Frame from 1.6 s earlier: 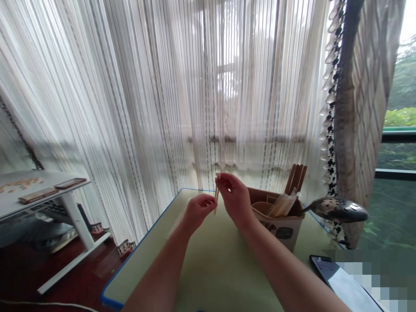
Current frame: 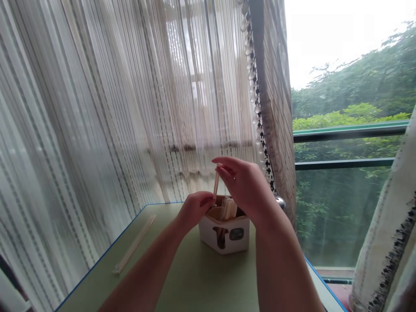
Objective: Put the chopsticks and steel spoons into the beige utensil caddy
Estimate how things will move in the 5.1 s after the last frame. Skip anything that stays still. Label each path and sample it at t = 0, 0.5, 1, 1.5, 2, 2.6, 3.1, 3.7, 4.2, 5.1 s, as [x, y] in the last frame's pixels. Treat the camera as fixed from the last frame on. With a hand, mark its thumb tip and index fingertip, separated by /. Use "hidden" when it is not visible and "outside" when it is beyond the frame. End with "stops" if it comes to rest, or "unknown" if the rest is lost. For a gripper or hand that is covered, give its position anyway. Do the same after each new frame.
light wooden chopsticks: [216, 187] [222, 192] [222, 194] [223, 196] [223, 201] stops
left hand: [215, 202]/[217, 200] [221, 203]/[224, 201] [221, 202]/[224, 201] [220, 203]/[222, 202] [221, 204]/[224, 204] [216, 206]/[221, 198] [144, 204]/[148, 201] [134, 235]/[137, 233] [138, 237]/[138, 235] [137, 242]/[136, 244]
right hand: [220, 168]/[212, 162] [224, 176]/[218, 175] [221, 178]/[219, 178] [224, 184]/[222, 186] [225, 187]/[219, 186] [218, 176]/[214, 175] [160, 202]/[160, 200] [156, 237]/[157, 240] stops

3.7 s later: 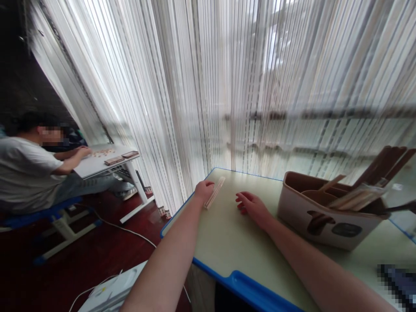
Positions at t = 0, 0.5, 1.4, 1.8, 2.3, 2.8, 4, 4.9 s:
light wooden chopsticks in clear wrapper: [214, 193] [214, 193] [214, 191] [219, 185] [231, 187] [242, 188] [344, 161] [340, 171]
left hand: [214, 186]/[214, 185] [217, 188]/[216, 187] [216, 192]/[215, 193] [219, 183]/[219, 186] [231, 187]/[231, 188] [238, 199]/[238, 194] [331, 179]/[327, 179] [330, 182]/[327, 182]
right hand: [238, 194]/[236, 196] [238, 194]/[236, 193] [238, 193]/[236, 195] [241, 191]/[238, 190] [252, 168]/[250, 169] [252, 166]/[252, 162] [364, 135]/[357, 131] [353, 148]/[344, 145]

